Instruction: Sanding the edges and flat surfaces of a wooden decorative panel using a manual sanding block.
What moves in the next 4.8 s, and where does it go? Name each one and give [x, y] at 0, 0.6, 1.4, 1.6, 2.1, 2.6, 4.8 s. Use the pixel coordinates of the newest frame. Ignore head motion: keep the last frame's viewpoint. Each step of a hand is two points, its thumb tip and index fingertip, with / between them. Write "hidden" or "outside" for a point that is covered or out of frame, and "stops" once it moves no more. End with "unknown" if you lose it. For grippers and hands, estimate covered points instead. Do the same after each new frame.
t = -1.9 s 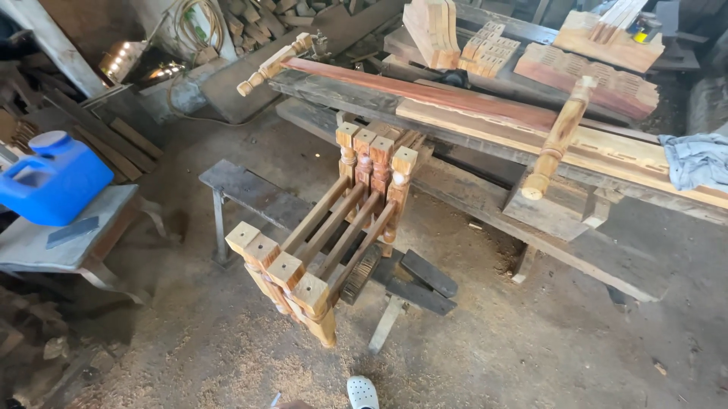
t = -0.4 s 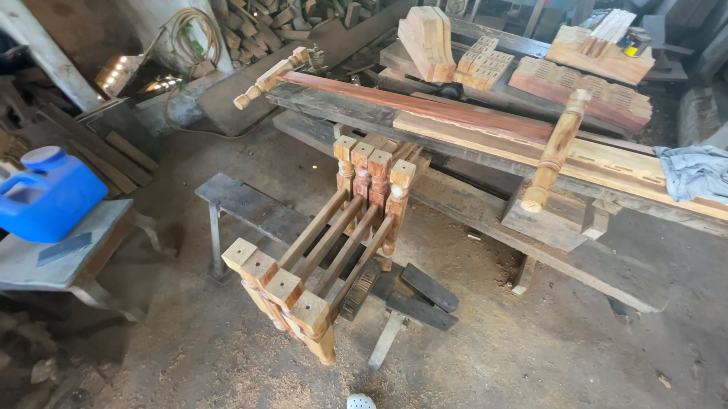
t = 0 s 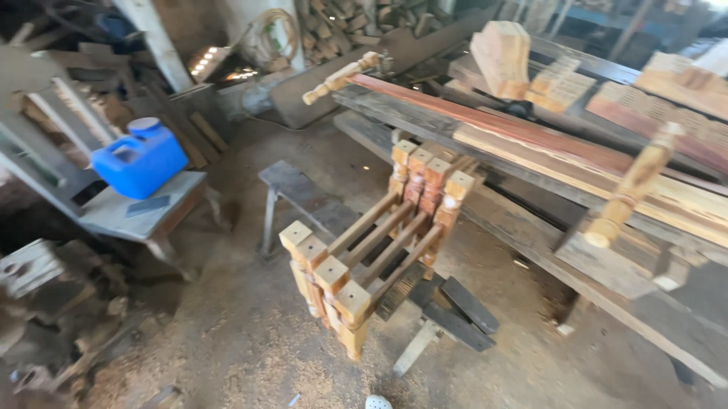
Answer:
dark gray sanding block: hidden outside outside outside [220, 405] outside outside

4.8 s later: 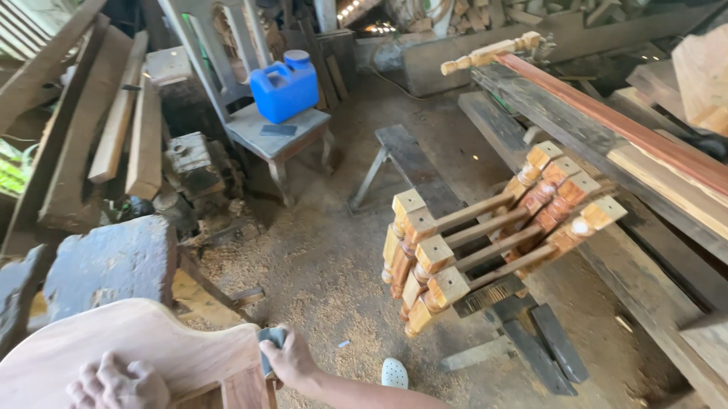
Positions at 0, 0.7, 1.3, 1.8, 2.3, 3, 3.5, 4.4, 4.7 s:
dark gray sanding block: [271, 347] [281, 345] [281, 342] [277, 335] [271, 337] [237, 337] [228, 351] [215, 355] [201, 361]
left hand: [132, 367]/[113, 360] [123, 358]/[91, 348] [131, 352]/[100, 340] [133, 352]/[109, 343] [161, 320]/[152, 314] [83, 400]/[35, 403] outside outside outside
right hand: [265, 344]/[264, 347] [270, 338]/[275, 342] [272, 340]/[278, 347] [264, 335]/[273, 344] [271, 333]/[271, 338] [229, 342]/[235, 344] [219, 358]/[216, 353] [204, 365]/[208, 363] [191, 373]/[197, 371]

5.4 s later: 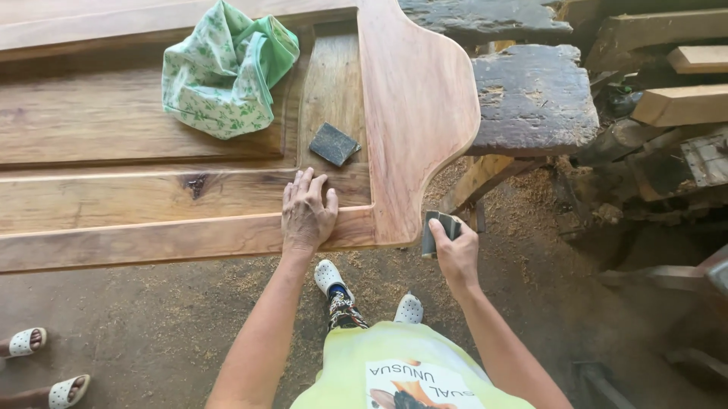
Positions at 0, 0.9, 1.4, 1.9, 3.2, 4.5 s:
dark gray sanding block: [439, 232] [434, 214] [435, 221] [432, 220] [428, 222] [459, 227]
right hand: [430, 222]/[430, 225] [427, 205]/[427, 208] [430, 213]/[428, 220] [424, 211]/[423, 217] [420, 213]/[418, 218] [478, 205]/[447, 203]

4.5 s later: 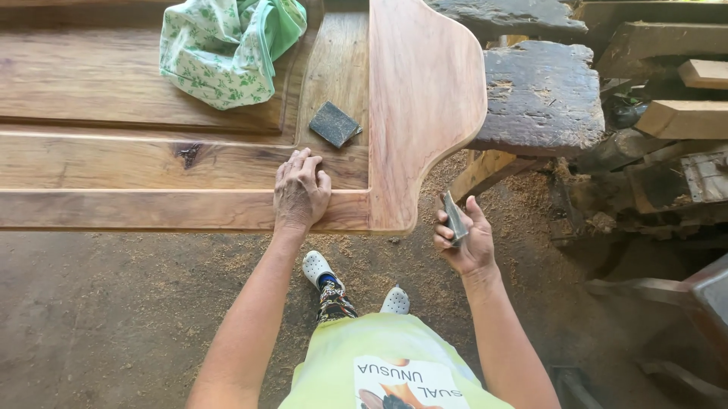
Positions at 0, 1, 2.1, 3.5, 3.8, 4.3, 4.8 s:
dark gray sanding block: [455, 217] [446, 225] [438, 240] [432, 217] [426, 215] stops
left hand: [321, 175]/[319, 161] [323, 171]/[319, 161] [426, 254]/[416, 230] [302, 170]/[301, 176] [305, 175]/[304, 180] [313, 178]/[309, 182] [312, 178]/[308, 182]
right hand: [476, 197]/[446, 193] [441, 221]/[458, 192] [443, 238]/[451, 212] [422, 200]/[427, 201] [418, 196]/[422, 197] [421, 198]/[426, 195] [421, 198]/[428, 191]

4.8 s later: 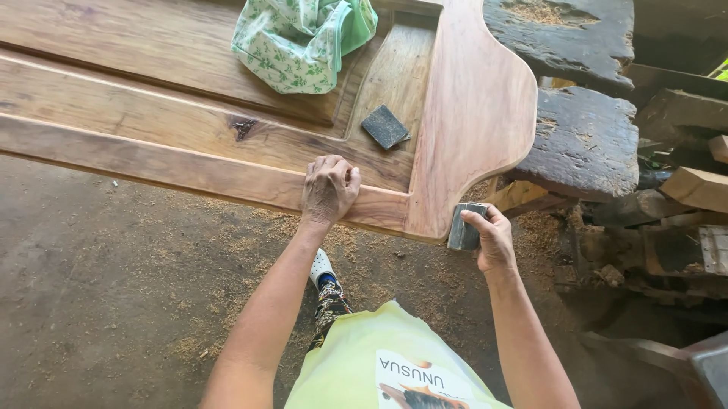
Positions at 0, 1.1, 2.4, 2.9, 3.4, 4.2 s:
right hand: [463, 214]/[470, 208] [461, 207]/[468, 205] [455, 218]/[462, 216] [455, 212]/[462, 210] [457, 208]/[464, 205] [456, 224]/[463, 221]

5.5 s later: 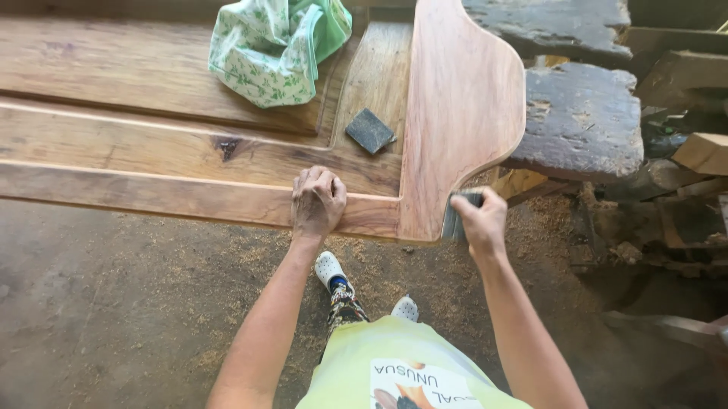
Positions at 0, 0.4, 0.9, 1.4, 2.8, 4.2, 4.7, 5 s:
dark gray sanding block: [461, 215] [464, 205] [460, 216] [460, 219] [461, 216] [465, 218] [462, 223] [459, 249]
right hand: [448, 202]/[455, 198] [452, 190]/[459, 186] [450, 200]/[458, 199] [450, 203]/[457, 201] [454, 200]/[461, 201] [454, 203]/[464, 201] [452, 209]/[459, 208] [444, 236]/[451, 234]

